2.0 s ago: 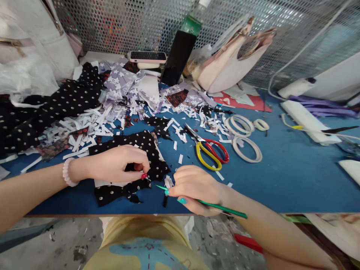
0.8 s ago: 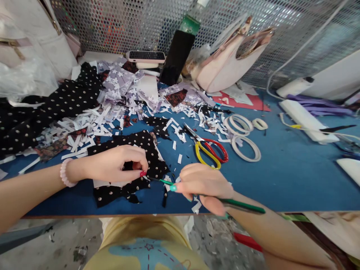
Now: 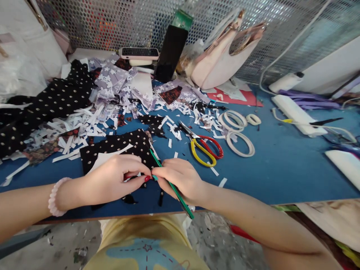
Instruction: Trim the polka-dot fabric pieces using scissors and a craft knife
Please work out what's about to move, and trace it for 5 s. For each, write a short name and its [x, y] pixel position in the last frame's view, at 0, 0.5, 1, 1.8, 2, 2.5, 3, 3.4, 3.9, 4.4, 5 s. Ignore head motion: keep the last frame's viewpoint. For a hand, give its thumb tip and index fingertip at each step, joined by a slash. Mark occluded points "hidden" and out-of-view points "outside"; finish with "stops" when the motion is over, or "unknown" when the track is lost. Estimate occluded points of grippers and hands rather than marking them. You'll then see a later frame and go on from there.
green craft knife: [170, 184] [163, 181] [164, 193] [170, 189] [164, 183] [164, 195] [160, 174] [155, 186] [186, 194] [176, 177] [177, 168]
left hand: [144, 173]/[151, 179] [143, 174]/[146, 181] [143, 178]/[146, 186] [144, 177]/[150, 182] [145, 174]/[148, 179] [146, 179]/[147, 182] [132, 153]/[134, 155] [131, 153]/[132, 151] [130, 164]/[143, 155] [131, 165]/[145, 158] [130, 155]/[136, 152]
right hand: [158, 174]/[152, 178] [157, 176]/[148, 172] [153, 183]/[151, 181] [158, 179]/[151, 180] [158, 178]/[151, 175] [153, 182]/[155, 183] [149, 177]/[148, 179] [151, 189]/[147, 196] [183, 205]/[162, 205] [155, 189]/[150, 191] [167, 181]/[153, 185]

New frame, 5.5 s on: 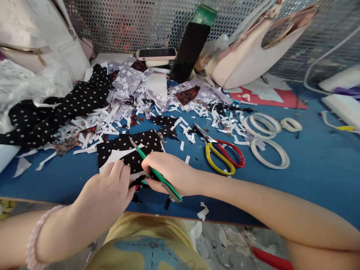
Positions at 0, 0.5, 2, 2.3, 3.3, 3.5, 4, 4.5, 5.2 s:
green craft knife: [156, 172] [152, 174] [200, 171] [187, 183] [187, 177] [189, 175] [190, 172] [176, 192] [144, 192]
left hand: [132, 183]/[125, 183] [118, 189]/[120, 194] [132, 154]/[122, 157] [137, 153]/[146, 142] [129, 183]/[150, 157] [126, 184]/[148, 157] [123, 185]/[147, 156] [120, 195]/[114, 185] [117, 189]/[107, 187]
right hand: [147, 177]/[149, 176] [149, 178]/[149, 177] [192, 166]/[175, 180] [164, 198]/[169, 192] [167, 194]/[170, 191] [169, 191]/[171, 189] [168, 174]/[178, 181] [152, 202]/[155, 192] [135, 186]/[136, 190]

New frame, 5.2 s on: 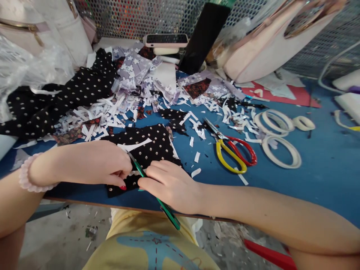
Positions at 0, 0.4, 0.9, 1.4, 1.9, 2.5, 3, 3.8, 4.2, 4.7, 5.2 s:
green craft knife: [152, 188] [159, 190] [156, 191] [158, 192] [161, 181] [159, 175] [158, 174] [158, 172] [159, 173] [159, 173] [207, 170]
left hand: [123, 185]/[112, 183] [124, 185]/[113, 184] [122, 183]/[107, 183] [120, 183]/[102, 181] [129, 177]/[108, 176] [138, 178]/[126, 172] [139, 178]/[125, 172] [140, 176]/[130, 171] [145, 176]/[131, 171] [144, 175]/[133, 171] [135, 179]/[126, 173]
right hand: [143, 183]/[143, 186] [143, 185]/[145, 185] [143, 183]/[144, 186] [142, 186]/[143, 186] [157, 175]/[150, 180] [153, 172]/[152, 177] [159, 170]/[151, 177] [152, 171]/[151, 176] [157, 169]/[152, 176] [160, 170]/[154, 177] [187, 184]/[178, 176]

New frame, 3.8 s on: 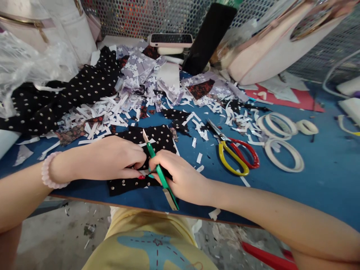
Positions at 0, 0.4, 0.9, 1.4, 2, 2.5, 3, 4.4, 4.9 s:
green craft knife: [160, 172] [161, 173] [162, 173] [211, 170] [211, 172] [214, 182] [221, 187] [226, 198] [226, 194]
right hand: [155, 171]/[153, 175] [159, 169]/[154, 175] [162, 170]/[157, 176] [191, 184]/[181, 175] [182, 187]/[184, 187] [174, 182]/[187, 191] [179, 181]/[189, 191] [181, 188]/[196, 198] [177, 182]/[198, 194]

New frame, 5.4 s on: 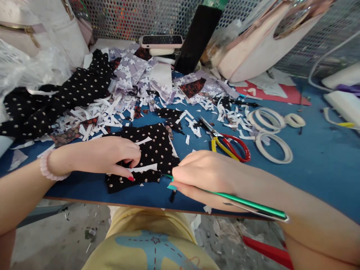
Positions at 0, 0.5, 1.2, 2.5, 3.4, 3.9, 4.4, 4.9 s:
green craft knife: [220, 194] [208, 183] [182, 133] [188, 143] [192, 137] [189, 134] [180, 126] [187, 130]
black polka-dot fabric piece on white paper: [141, 157] [139, 158] [153, 142] [162, 139] [161, 139] stops
left hand: [135, 176]/[128, 170] [136, 176]/[128, 172] [138, 163]/[150, 135] [144, 154]/[144, 151] [139, 137]/[145, 135] [140, 142]/[142, 144] [141, 147]/[149, 136] [138, 147]/[151, 133]
right hand: [173, 182]/[198, 193] [172, 193]/[178, 195] [170, 145]/[167, 134] [172, 138]/[169, 143] [175, 145]/[173, 144] [172, 144]/[170, 144] [166, 139]/[165, 139] [167, 138]/[176, 143]

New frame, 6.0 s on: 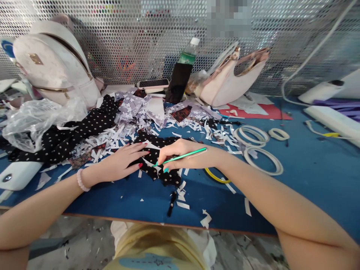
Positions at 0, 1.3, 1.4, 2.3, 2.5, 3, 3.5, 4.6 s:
green craft knife: [180, 157] [173, 153] [173, 151] [168, 152] [167, 152] [170, 181] [163, 182] [163, 188]
left hand: [141, 165]/[149, 154] [141, 166]/[150, 155] [140, 166]/[150, 155] [138, 166]/[143, 163] [138, 162]/[142, 161] [137, 164]/[139, 168] [141, 172]/[147, 175] [141, 180]/[146, 183]
right hand: [164, 169]/[163, 170] [159, 163]/[161, 166] [159, 160]/[165, 165] [157, 151]/[162, 158] [157, 151]/[162, 158] [158, 168]/[150, 171] [153, 171]/[149, 177] [153, 180]/[155, 187]

